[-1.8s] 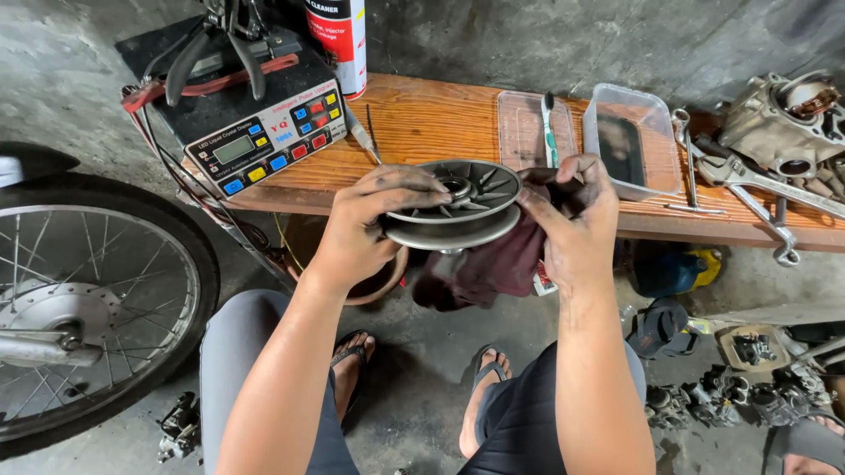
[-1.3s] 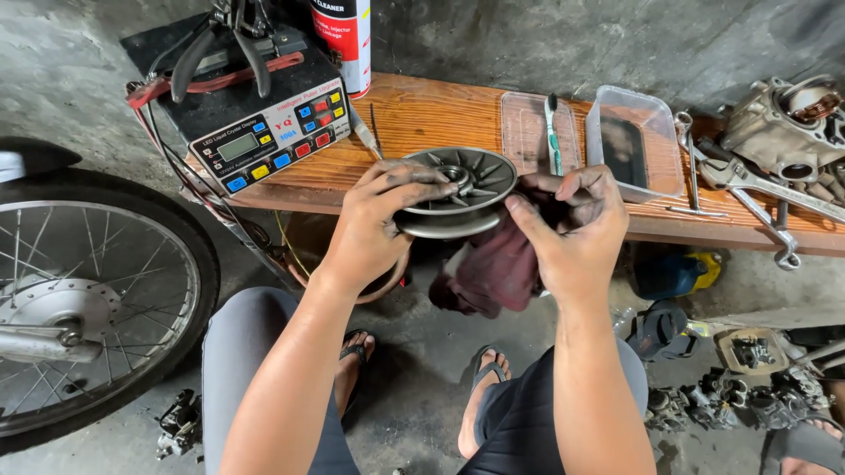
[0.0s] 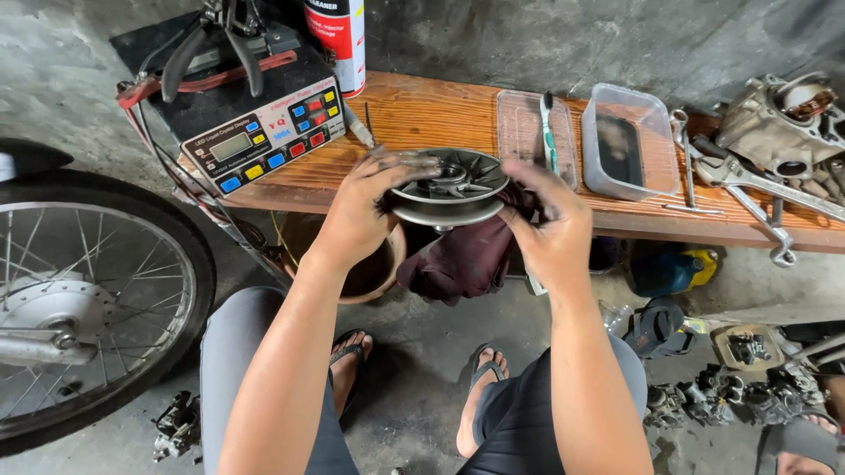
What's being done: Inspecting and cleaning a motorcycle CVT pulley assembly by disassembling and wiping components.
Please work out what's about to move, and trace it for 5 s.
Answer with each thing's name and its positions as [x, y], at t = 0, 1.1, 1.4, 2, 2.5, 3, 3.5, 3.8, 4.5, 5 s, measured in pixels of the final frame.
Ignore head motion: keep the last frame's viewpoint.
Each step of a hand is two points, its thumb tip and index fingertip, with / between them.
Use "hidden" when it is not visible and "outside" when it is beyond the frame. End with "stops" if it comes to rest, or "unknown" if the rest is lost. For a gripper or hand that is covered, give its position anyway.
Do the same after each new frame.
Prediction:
metal CVT pulley assembly: [449, 189] [456, 193] [458, 190] [460, 186] [460, 185] [464, 182] [466, 182] [467, 178] [468, 183] [472, 194]
maroon cleaning rag: [465, 257] [471, 260] [473, 260] [474, 263] [478, 266] [476, 263] [479, 266] [481, 255] [511, 268] [481, 278]
left hand: [420, 200]/[431, 172] [443, 210]/[455, 183] [432, 206]/[460, 181] [425, 208]/[468, 176] [427, 197]/[452, 173] [435, 199]/[466, 175] [434, 192]/[464, 181] [434, 185]/[467, 180] [444, 192]/[466, 192] [459, 219]/[464, 229]
right hand: [480, 203]/[500, 166] [511, 206]/[524, 195] [504, 218]/[518, 193] [506, 205]/[528, 179] [513, 201]/[513, 185] [509, 203]/[544, 185] [516, 193]/[537, 184] [518, 192]/[528, 187] [570, 184]/[578, 177] [538, 191]/[533, 168]

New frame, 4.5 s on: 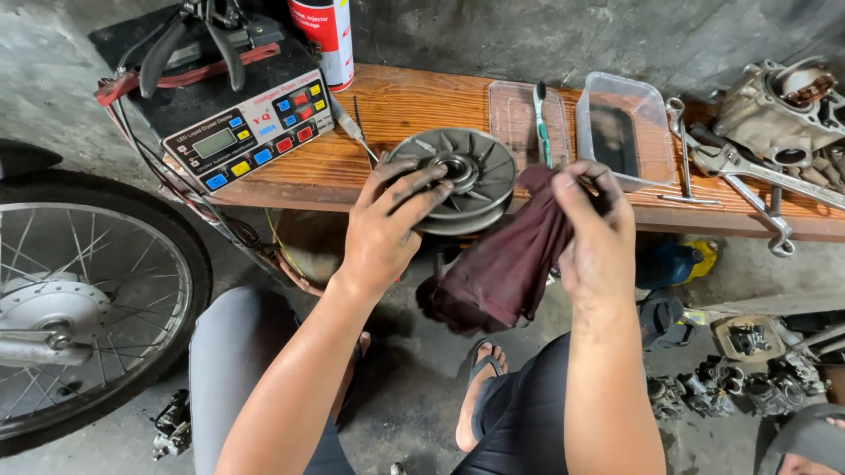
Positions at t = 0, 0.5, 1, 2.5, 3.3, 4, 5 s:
metal CVT pulley assembly: [454, 178] [458, 190] [481, 177] [450, 180] stops
maroon cleaning rag: [502, 264] [470, 275] [449, 280] [483, 254] [482, 254] [466, 262] [459, 261]
left hand: [429, 188]/[452, 188] [444, 216]/[450, 226] [418, 193]/[434, 177] [425, 191]/[427, 179] [430, 193]/[426, 190] [434, 198]/[434, 186] [432, 192]/[433, 190]
right hand: [558, 176]/[567, 169] [525, 185]/[521, 161] [545, 172]/[545, 153] [489, 166]/[504, 152] [503, 162]/[520, 160] [496, 157]/[506, 154] [485, 170]/[492, 164]

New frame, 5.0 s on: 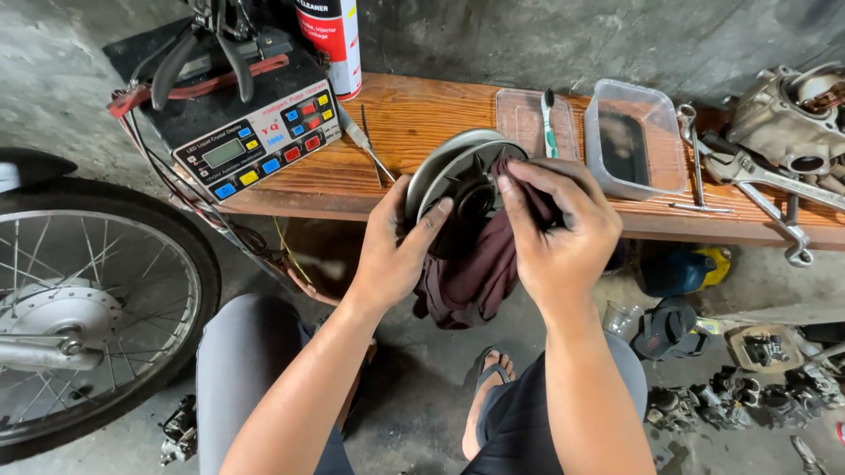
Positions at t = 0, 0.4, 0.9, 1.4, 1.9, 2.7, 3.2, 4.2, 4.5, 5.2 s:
metal CVT pulley assembly: [462, 189] [464, 187] [464, 184] [469, 188] [473, 177] [472, 170] [471, 167] [443, 155] [445, 159] [457, 170]
maroon cleaning rag: [475, 268] [472, 279] [467, 277] [469, 287] [455, 288] [455, 284] [447, 283] [439, 288] [459, 276] [462, 282]
left hand: [449, 197]/[449, 195] [448, 193]/[447, 193] [459, 194]/[457, 193] [455, 219]/[455, 190] [444, 230]/[453, 185] [440, 242]/[445, 178] [432, 244]/[444, 174] [414, 199]/[405, 154] [412, 202]/[400, 154] [424, 213]/[414, 167]
right hand: [503, 176]/[511, 171] [488, 182]/[493, 177] [476, 184]/[475, 178] [480, 184]/[482, 178] [465, 192]/[465, 186] [452, 208]/[461, 209] [442, 216]/[467, 223] [450, 227]/[476, 238] [477, 208]/[513, 223] [483, 211]/[508, 231]

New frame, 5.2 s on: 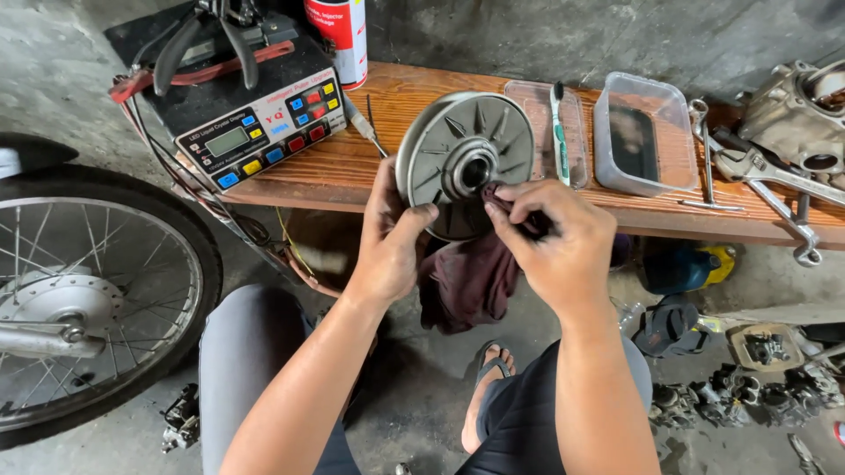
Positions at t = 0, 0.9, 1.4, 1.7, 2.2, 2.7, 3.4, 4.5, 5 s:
metal CVT pulley assembly: [466, 165] [483, 178] [485, 180] [488, 181] [478, 170] [465, 161] [466, 162] [480, 176] [470, 167]
maroon cleaning rag: [469, 277] [480, 269] [488, 262] [486, 264] [471, 269] [469, 265] [478, 262] [493, 256] [486, 264]
left hand: [432, 207]/[423, 160] [446, 221]/[450, 172] [455, 229]/[466, 183] [456, 232]/[466, 189] [443, 222]/[448, 173] [432, 213]/[427, 167] [435, 217]/[430, 175] [450, 229]/[451, 182] [439, 219]/[436, 177]
right hand: [491, 206]/[517, 227] [518, 178]/[555, 216] [512, 180]/[550, 224] [517, 178]/[552, 214] [511, 182]/[544, 222] [508, 184]/[543, 218] [501, 186]/[533, 216] [545, 165]/[583, 204] [535, 180]/[578, 207]

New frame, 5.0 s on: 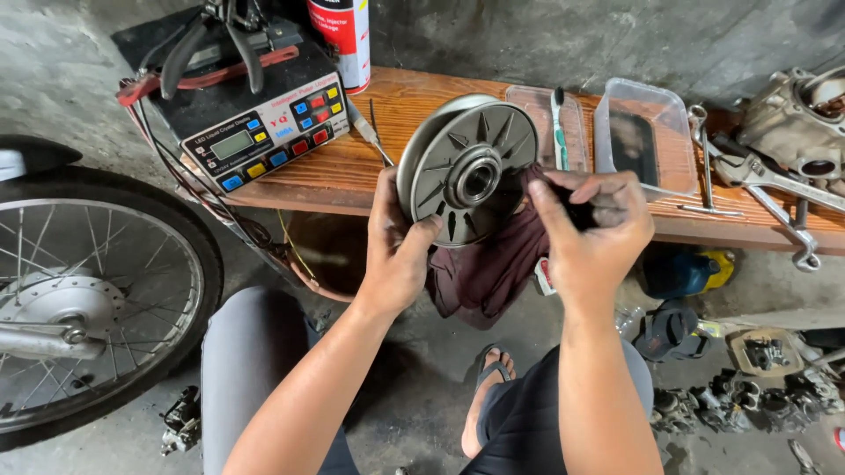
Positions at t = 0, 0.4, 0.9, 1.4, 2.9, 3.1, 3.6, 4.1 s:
metal CVT pulley assembly: [469, 170] [462, 166] [450, 162] [455, 159] [461, 182] [470, 193] [472, 190] [472, 186]
maroon cleaning rag: [486, 267] [463, 279] [467, 270] [459, 285] [427, 325] [420, 324] [467, 303] [474, 293]
left hand: [439, 222]/[436, 181] [434, 216]/[423, 175] [429, 213]/[413, 167] [429, 210]/[415, 168] [439, 207]/[423, 178] [445, 213]/[433, 183] [453, 211]/[443, 184] [456, 212]/[438, 188]
right hand: [534, 183]/[576, 210] [497, 198]/[525, 222] [496, 215]/[521, 226] [483, 231]/[510, 244] [426, 295]/[432, 285] [428, 293]/[431, 284] [526, 248]/[575, 250] [491, 217]/[492, 205]

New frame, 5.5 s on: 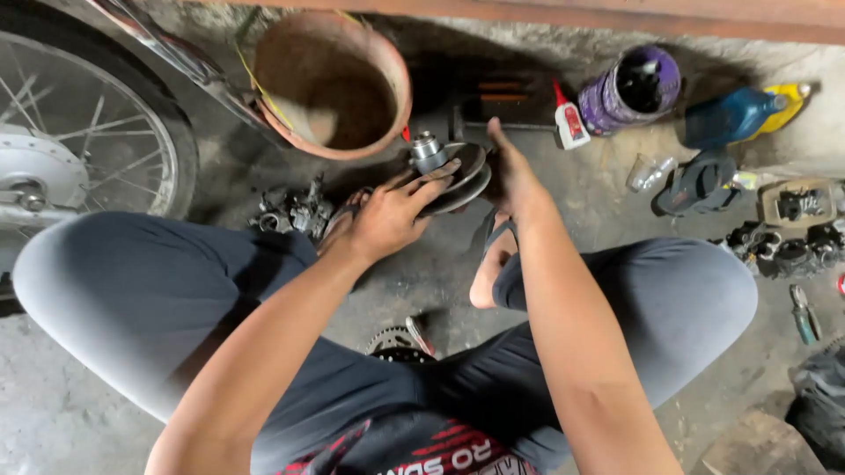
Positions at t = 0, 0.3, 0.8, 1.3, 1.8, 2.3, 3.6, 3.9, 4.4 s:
metal CVT pulley assembly: [446, 178] [446, 184] [455, 153] [460, 69] [425, 112] [397, 129] [220, 305] [220, 305] hidden
left hand: [434, 202]/[449, 182] [436, 204]/[454, 204] [437, 137]/[421, 134] [421, 69]/[436, 36] [390, 110]/[392, 91] [367, 134]/[364, 122] [311, 162]/[290, 147] [445, 95]/[428, 34] [412, 21]/outside
right hand: [494, 111]/[452, 148] [453, 154]/[458, 166] [488, 119]/[480, 130] [529, 49]/[515, 46] [466, 94]/[466, 87] [431, 144]/[431, 134] [349, 154]/[342, 133] [480, 115]/[482, 84] [505, 150]/[505, 126]

